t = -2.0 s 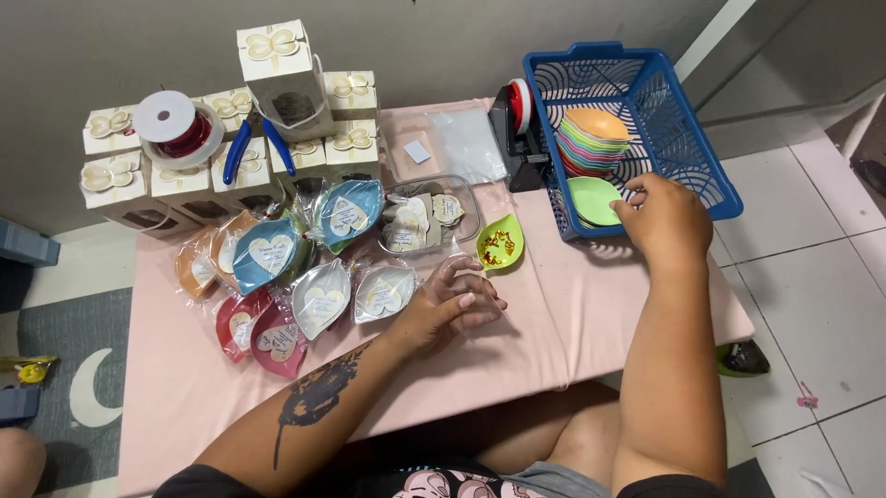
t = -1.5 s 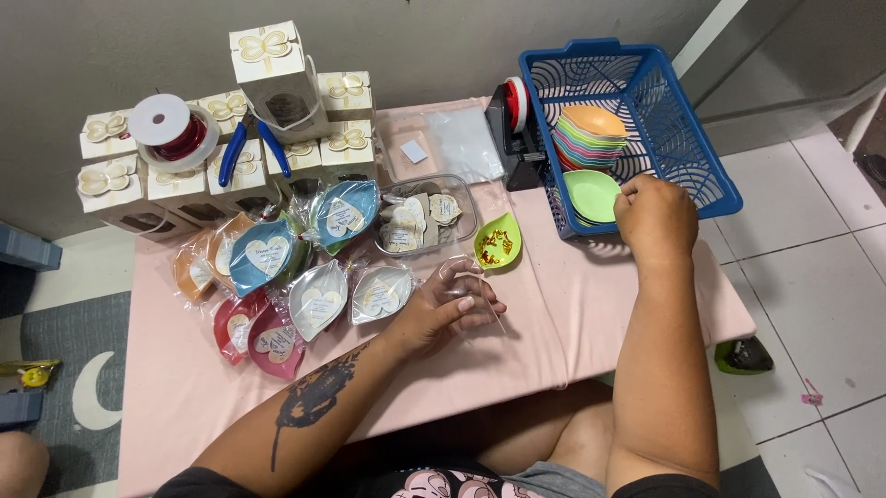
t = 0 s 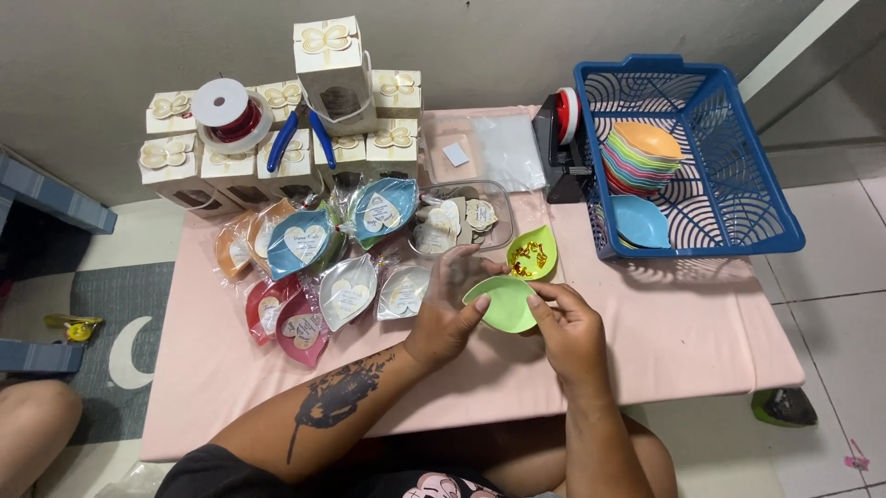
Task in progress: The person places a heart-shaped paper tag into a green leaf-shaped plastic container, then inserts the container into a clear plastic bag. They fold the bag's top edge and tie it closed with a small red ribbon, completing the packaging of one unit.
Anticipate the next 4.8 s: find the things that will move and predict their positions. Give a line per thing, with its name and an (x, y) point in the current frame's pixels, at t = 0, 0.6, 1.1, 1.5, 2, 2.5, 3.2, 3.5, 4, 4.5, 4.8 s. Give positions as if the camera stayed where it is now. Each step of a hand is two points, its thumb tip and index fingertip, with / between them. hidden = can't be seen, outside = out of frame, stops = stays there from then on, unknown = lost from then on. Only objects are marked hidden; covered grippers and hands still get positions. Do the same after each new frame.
light green leaf-shaped dish: (503, 303) (499, 305) (537, 304) (527, 298) (512, 324) (486, 344) stops
clear plastic bag: (465, 281) (485, 299) (531, 307) (526, 297) (521, 325) (515, 353) (512, 361) stops
heart-shaped paper tag: (480, 214) (480, 214) (480, 214) (480, 214) (480, 214) (480, 214) (480, 214) (480, 214) (479, 212) (485, 210) (512, 176)
left hand: (489, 299)/(475, 244) (516, 326)/(505, 258) (497, 307)/(503, 271) (504, 300)/(506, 266) (502, 297)/(526, 281) (499, 317)/(536, 325) (496, 320)/(533, 332) (499, 322)/(539, 334) (501, 325)/(537, 338) (502, 325)/(539, 339) (501, 321)/(542, 332)
right hand: (531, 296)/(527, 286) (539, 294)/(534, 288) (596, 284)/(592, 281) (576, 289)/(576, 286) (569, 296)/(563, 299) (548, 242)/(544, 235) (483, 229)/(485, 216) (484, 221)/(486, 213) (491, 201)/(483, 196) (495, 198)/(495, 197) (515, 184)/(514, 178)

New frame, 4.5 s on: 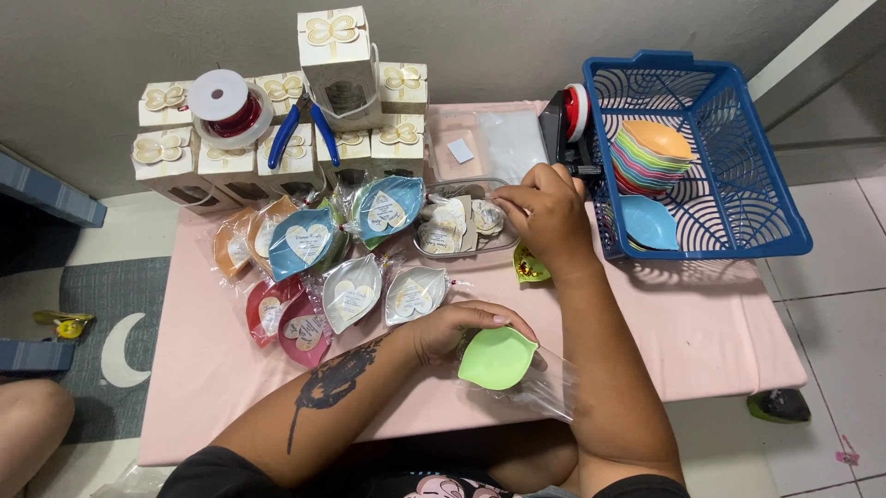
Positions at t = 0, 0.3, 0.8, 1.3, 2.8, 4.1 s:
light green leaf-shaped dish: (497, 358) (497, 356) (502, 308) (509, 311) (514, 311) (513, 324)
clear plastic bag: (523, 372) (523, 370) (522, 316) (535, 310) (525, 311) (522, 324)
heart-shaped paper tag: (490, 210) (520, 178) (625, 267) (583, 283) (515, 315) (516, 328)
left hand: (510, 331)/(547, 346) (509, 328)/(550, 338) (485, 278)/(518, 266) (485, 287)/(509, 266) (498, 296)/(520, 275) (509, 313)/(525, 287)
right hand: (500, 199)/(501, 198) (524, 186)/(523, 180) (638, 276)/(652, 270) (605, 288)/(616, 281) (561, 304)/(556, 296) (556, 302)/(545, 294)

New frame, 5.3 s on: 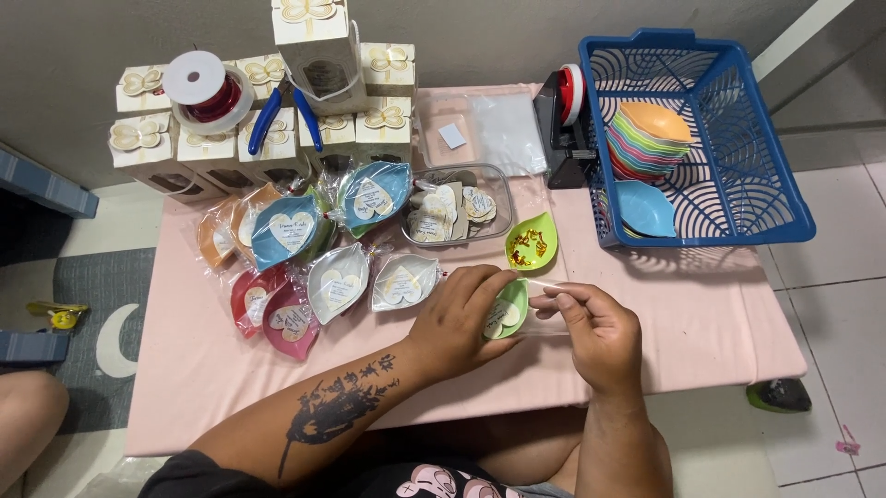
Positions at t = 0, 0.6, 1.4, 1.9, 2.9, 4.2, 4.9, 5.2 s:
light green leaf-shaped dish: (507, 308) (500, 321) (494, 329) (498, 321) (492, 292) (495, 317) (500, 339) (497, 353)
clear plastic bag: (523, 308) (517, 314) (513, 316) (511, 318) (503, 287) (506, 312) (514, 337) (512, 354)
left hand: (519, 335)/(515, 272) (503, 297)/(528, 302) (508, 312)/(529, 314) (513, 322)/(522, 305) (507, 300)/(504, 260) (514, 327)/(530, 299) (511, 357)/(527, 334) (507, 370)/(515, 357)
right hand: (559, 295)/(545, 292) (547, 302)/(569, 278) (536, 309)/(554, 280) (527, 304)/(567, 277) (502, 330)/(503, 287) (517, 303)/(522, 301) (530, 335)/(523, 312) (521, 355)/(506, 341)

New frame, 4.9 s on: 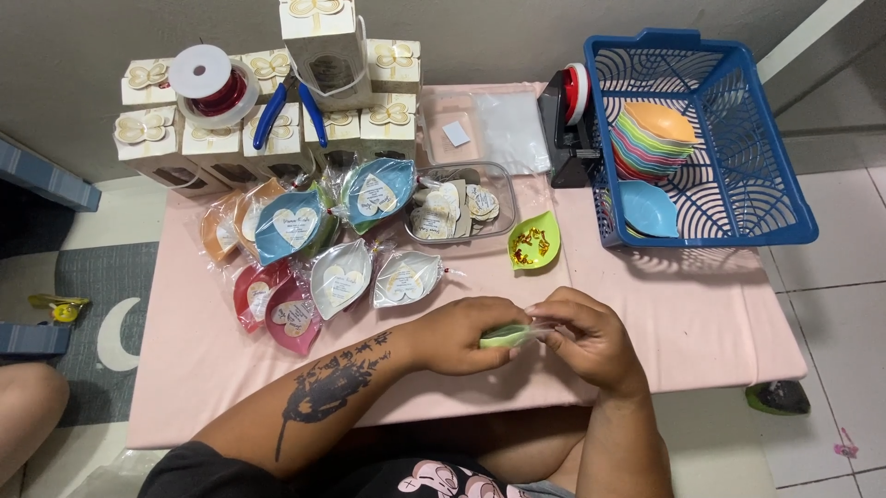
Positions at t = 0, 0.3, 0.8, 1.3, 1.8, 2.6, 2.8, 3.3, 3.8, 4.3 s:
light green leaf-shaped dish: (504, 336) (501, 350) (496, 341) (498, 337) (499, 332) (495, 319) (497, 316) (495, 316) (462, 343) (460, 353)
clear plastic bag: (518, 335) (516, 351) (509, 344) (509, 340) (508, 335) (510, 314) (507, 315) (508, 312) (482, 335) (474, 349)
left hand: (515, 354)/(530, 331) (511, 367)/(519, 354) (510, 358)/(523, 351) (511, 355)/(520, 341) (517, 352)/(520, 335) (509, 330)/(504, 302) (513, 325)/(506, 293) (508, 321)/(503, 301) (503, 319)/(503, 330) (501, 334)/(505, 345)
right hand: (534, 333)/(527, 310) (525, 353)/(510, 338) (534, 343)/(527, 346) (534, 341)/(528, 345) (532, 337)/(528, 353) (517, 325)/(519, 294) (518, 313)/(519, 303) (536, 301)/(534, 296) (521, 340)/(520, 302) (500, 347)/(502, 329)

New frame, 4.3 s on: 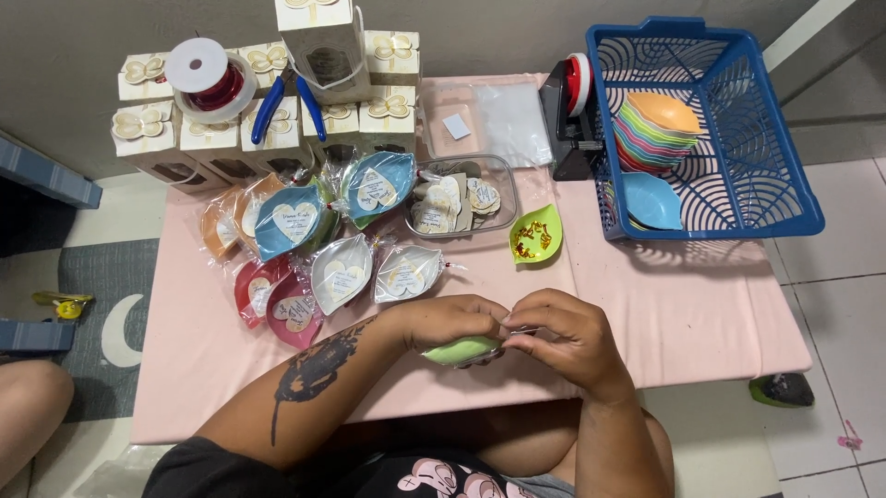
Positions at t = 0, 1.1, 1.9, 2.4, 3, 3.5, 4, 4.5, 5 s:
light green leaf-shaped dish: (461, 349) (495, 318) (498, 312) (494, 312) (486, 325) (480, 321) (482, 320) (473, 333) (471, 340)
clear plastic bag: (475, 344) (512, 319) (507, 311) (504, 312) (494, 324) (489, 318) (490, 319) (481, 332) (480, 337)
left hand: (501, 330)/(506, 341) (502, 331)/(510, 298) (515, 319)/(505, 294) (514, 326)/(518, 306) (519, 325)/(523, 313) (513, 304)/(515, 307) (511, 309)/(513, 308) (505, 317)/(510, 316) (505, 317)/(510, 318)
right hand: (501, 343)/(502, 325) (512, 338)/(520, 301) (534, 301)/(529, 299) (529, 308)/(522, 314) (534, 305)/(526, 303) (556, 292)/(541, 281) (533, 297)/(534, 286) (515, 330)/(513, 309) (513, 335)/(513, 323)

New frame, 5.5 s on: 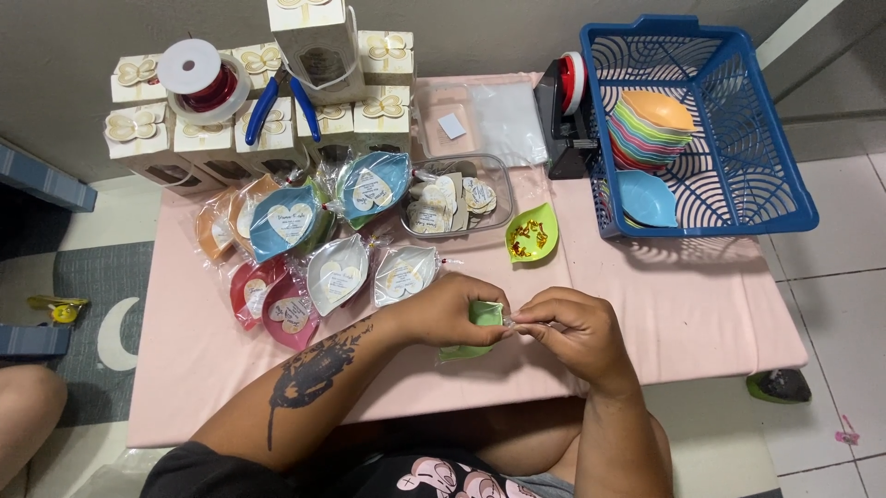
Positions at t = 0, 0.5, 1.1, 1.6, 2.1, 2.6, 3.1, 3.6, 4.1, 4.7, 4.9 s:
light green leaf-shaped dish: (476, 326) (486, 313) (493, 315) (498, 306) (499, 313) (501, 301) (500, 302) (515, 293) (506, 295) (487, 344) (487, 344)
clear plastic bag: (485, 326) (495, 313) (505, 314) (508, 306) (507, 314) (509, 305) (509, 304) (524, 299) (516, 299) (493, 342) (492, 342)
left hand: (507, 333)/(505, 321) (506, 326)/(501, 320) (506, 318)/(505, 309) (502, 310)/(525, 292) (521, 329)/(526, 289) (519, 318)/(524, 299) (520, 323)/(527, 275) (508, 291)/(509, 291) (513, 310)/(512, 300) (519, 336)/(517, 318) (518, 336)/(516, 320)
right hand: (517, 322)/(515, 318) (519, 309)/(515, 304) (522, 304)/(518, 310) (529, 307)/(529, 309) (534, 310)/(531, 309) (537, 306)/(530, 303) (533, 304)/(529, 302) (534, 297)/(525, 286) (539, 295)/(531, 294) (530, 324)/(520, 323) (526, 320)/(516, 319)

